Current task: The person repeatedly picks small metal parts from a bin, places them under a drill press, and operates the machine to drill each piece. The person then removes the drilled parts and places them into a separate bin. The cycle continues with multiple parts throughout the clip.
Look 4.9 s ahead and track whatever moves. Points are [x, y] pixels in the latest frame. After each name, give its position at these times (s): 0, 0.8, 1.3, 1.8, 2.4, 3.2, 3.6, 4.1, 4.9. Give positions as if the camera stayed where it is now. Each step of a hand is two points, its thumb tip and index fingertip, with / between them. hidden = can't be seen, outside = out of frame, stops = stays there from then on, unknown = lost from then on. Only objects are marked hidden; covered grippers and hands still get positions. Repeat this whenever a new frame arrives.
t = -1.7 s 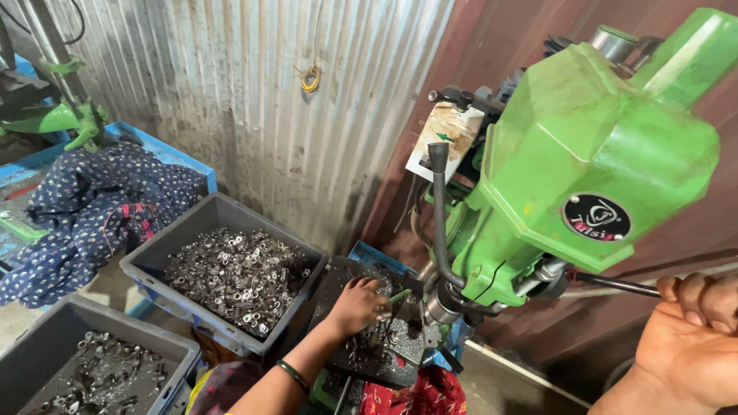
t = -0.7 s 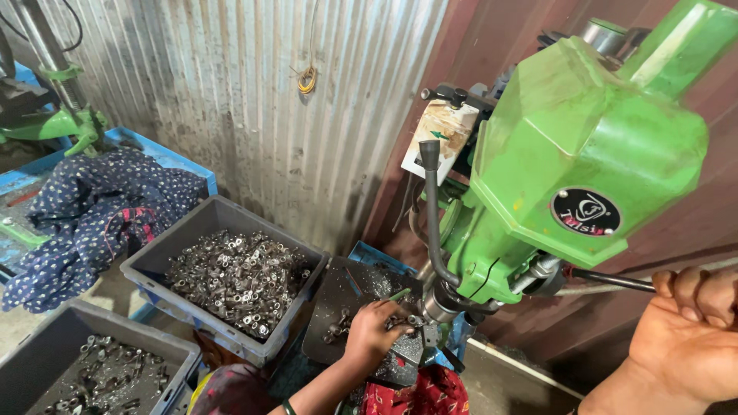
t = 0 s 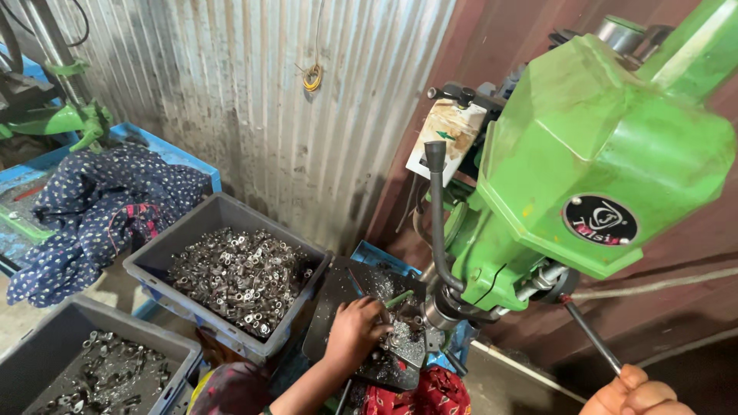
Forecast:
black drill press feed lever: [595, 339] [634, 275] [626, 290] [589, 337] [622, 300] [622, 291] [623, 292] [621, 294] [612, 308]
small metal link: hidden hidden hidden hidden hidden hidden hidden [348, 311] [405, 322]
left hand: [393, 327]/[383, 315] [400, 329]/[400, 317] [405, 331]/[407, 323] [404, 326]/[407, 315] [393, 314]/[394, 309] [348, 324]/[353, 315] [340, 303]/[336, 296] [352, 311]/[352, 304] [401, 331]/[403, 314]
right hand: [634, 393]/[636, 414] outside outside/[722, 353] [617, 401]/outside outside/[732, 362] [733, 317]/[732, 344] [699, 323]/[734, 346] [693, 340]/outside [727, 373]/[717, 380]

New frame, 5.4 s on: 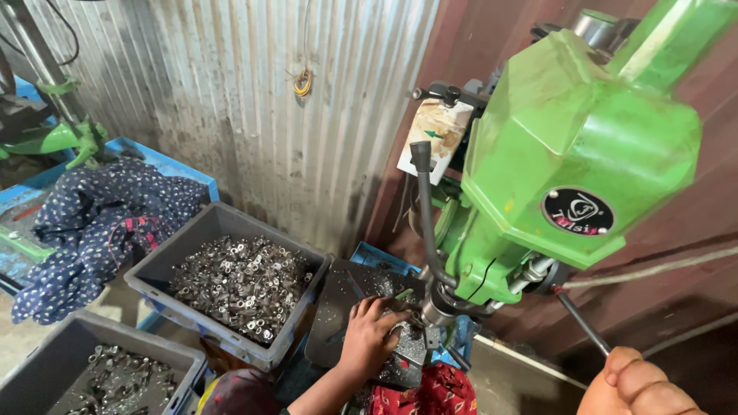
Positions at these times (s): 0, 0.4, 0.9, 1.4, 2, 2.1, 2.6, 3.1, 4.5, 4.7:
black drill press feed lever: [586, 325] [617, 294] [627, 250] [624, 251] [586, 327] [588, 326] [628, 273] [623, 272] stops
small metal link: [412, 318] [372, 296] [398, 315] [413, 322] [412, 320] [413, 320] hidden hidden hidden hidden
small metal link: hidden hidden hidden hidden hidden hidden hidden hidden [347, 327] [408, 316]
left hand: [394, 330]/[405, 312] [377, 299]/[371, 285] [397, 320]/[396, 312] [411, 333]/[411, 317] [407, 328]/[408, 316] [407, 327]/[409, 314] [367, 296]/[370, 282] [353, 329]/[362, 314] [362, 334]/[354, 314] [407, 326]/[407, 306]
right hand: [650, 392]/[640, 407] outside/[725, 339] outside/[737, 260] outside/[733, 269] [630, 377]/[640, 406] [631, 369]/[639, 399] outside/[732, 322] outside/[732, 316] [726, 307]/[726, 335] outside

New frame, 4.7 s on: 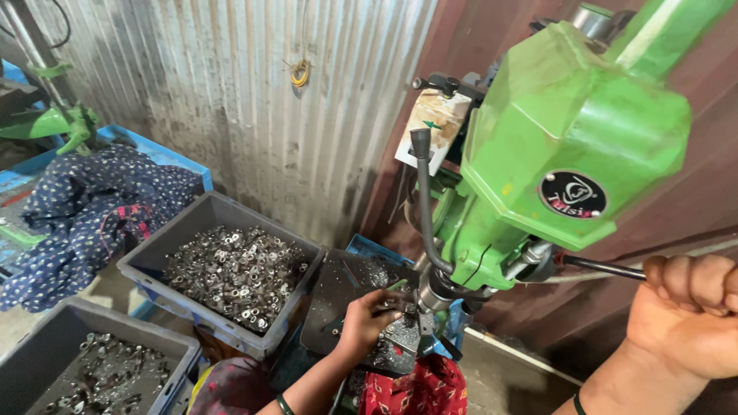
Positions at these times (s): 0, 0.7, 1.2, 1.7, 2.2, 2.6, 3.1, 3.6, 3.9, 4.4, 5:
black drill press feed lever: [609, 269] [603, 266] [571, 310] [586, 314] [612, 254] [612, 254] [577, 316] [585, 317] [618, 266] [615, 264] [609, 264]
small metal link: [401, 308] [403, 312] [406, 310] [410, 310] [400, 318] [405, 314] [406, 309] [409, 311] [378, 292] hidden hidden
left hand: [401, 317]/[401, 298] [402, 321]/[400, 309] [403, 319]/[398, 304] [403, 312]/[399, 305] [398, 320]/[398, 309] [399, 322]/[399, 311] [401, 312]/[402, 305] [401, 315]/[403, 308] [374, 296]/[377, 289] [366, 320]/[373, 308] [399, 320]/[391, 300]
right hand: outside/[719, 318] outside/[716, 309] [622, 367]/[625, 387] [667, 376]/[659, 389] outside/[726, 284] outside/[725, 287] [629, 357]/[632, 376] [646, 369]/[644, 387] [723, 286]/[708, 317] [721, 272]/[710, 303] [735, 264]/[713, 303]

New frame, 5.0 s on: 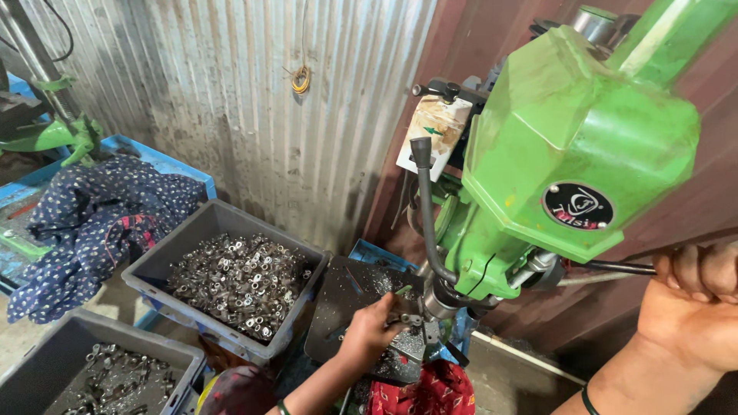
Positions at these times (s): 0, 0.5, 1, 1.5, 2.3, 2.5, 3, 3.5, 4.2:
black drill press feed lever: [617, 267] [597, 314] [584, 325] [619, 269] [612, 268] [614, 274] [580, 327] [616, 275] [621, 257]
left hand: [404, 326]/[396, 306] [410, 327]/[406, 309] [406, 320]/[401, 315] [404, 312]/[396, 313] [401, 331]/[400, 322] [404, 326]/[404, 317] [400, 319]/[402, 313] [398, 320]/[398, 314] [368, 346]/[371, 332]
right hand: outside/[726, 307] [713, 383]/[673, 390] [661, 407]/[640, 407] outside/[736, 314] outside/[730, 303] outside/[720, 329] [651, 395]/[626, 403] outside/[716, 329] [736, 250]/[722, 289]

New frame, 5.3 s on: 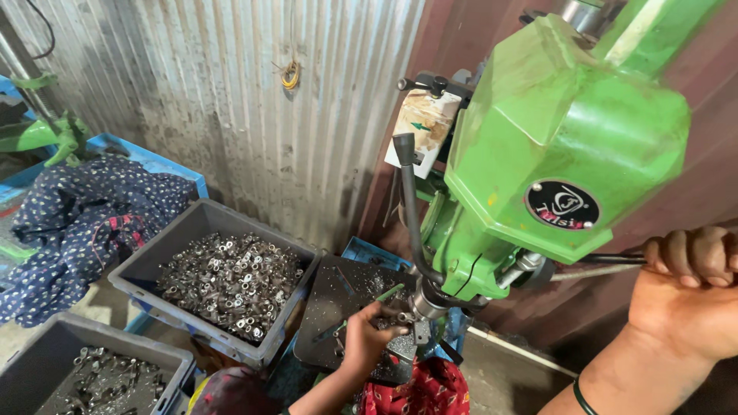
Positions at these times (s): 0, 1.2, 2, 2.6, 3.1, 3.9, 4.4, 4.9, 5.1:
black drill press feed lever: [613, 258] [574, 316] [624, 238] [583, 319] [588, 318] [622, 241] [615, 252] [594, 300] [587, 314]
left hand: [406, 332]/[398, 316] [406, 324]/[397, 306] [404, 330]/[400, 316] [382, 364]/[393, 339] [383, 330]/[379, 311] [398, 318]/[395, 308] [405, 320]/[402, 312] [403, 315]/[399, 302] [402, 315]/[400, 303]
right hand: outside/[726, 290] [648, 385]/[638, 401] outside/[726, 254] [705, 372]/[684, 386] [668, 388]/[658, 402] outside/[733, 242] outside/[722, 284] unknown

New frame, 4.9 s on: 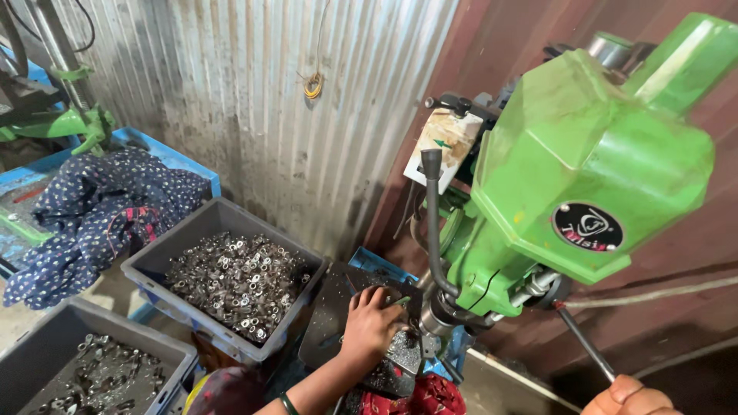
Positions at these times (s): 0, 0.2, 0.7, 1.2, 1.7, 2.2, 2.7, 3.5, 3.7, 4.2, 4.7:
black drill press feed lever: [599, 329] [591, 344] [626, 292] [622, 294] [620, 295] [583, 343] [618, 308] [625, 276] [624, 276] [585, 343] [603, 333]
small metal link: hidden hidden hidden [356, 331] [410, 327] [406, 329] [387, 308] [411, 329] stops
left hand: [405, 329]/[403, 315] [405, 329]/[403, 316] [351, 326]/[358, 306] [360, 343]/[357, 329] [415, 337]/[404, 321] [405, 333]/[398, 303] [390, 309]/[383, 301] [407, 335]/[405, 323] [408, 337]/[410, 324] [402, 331]/[407, 320] [399, 330]/[406, 321]

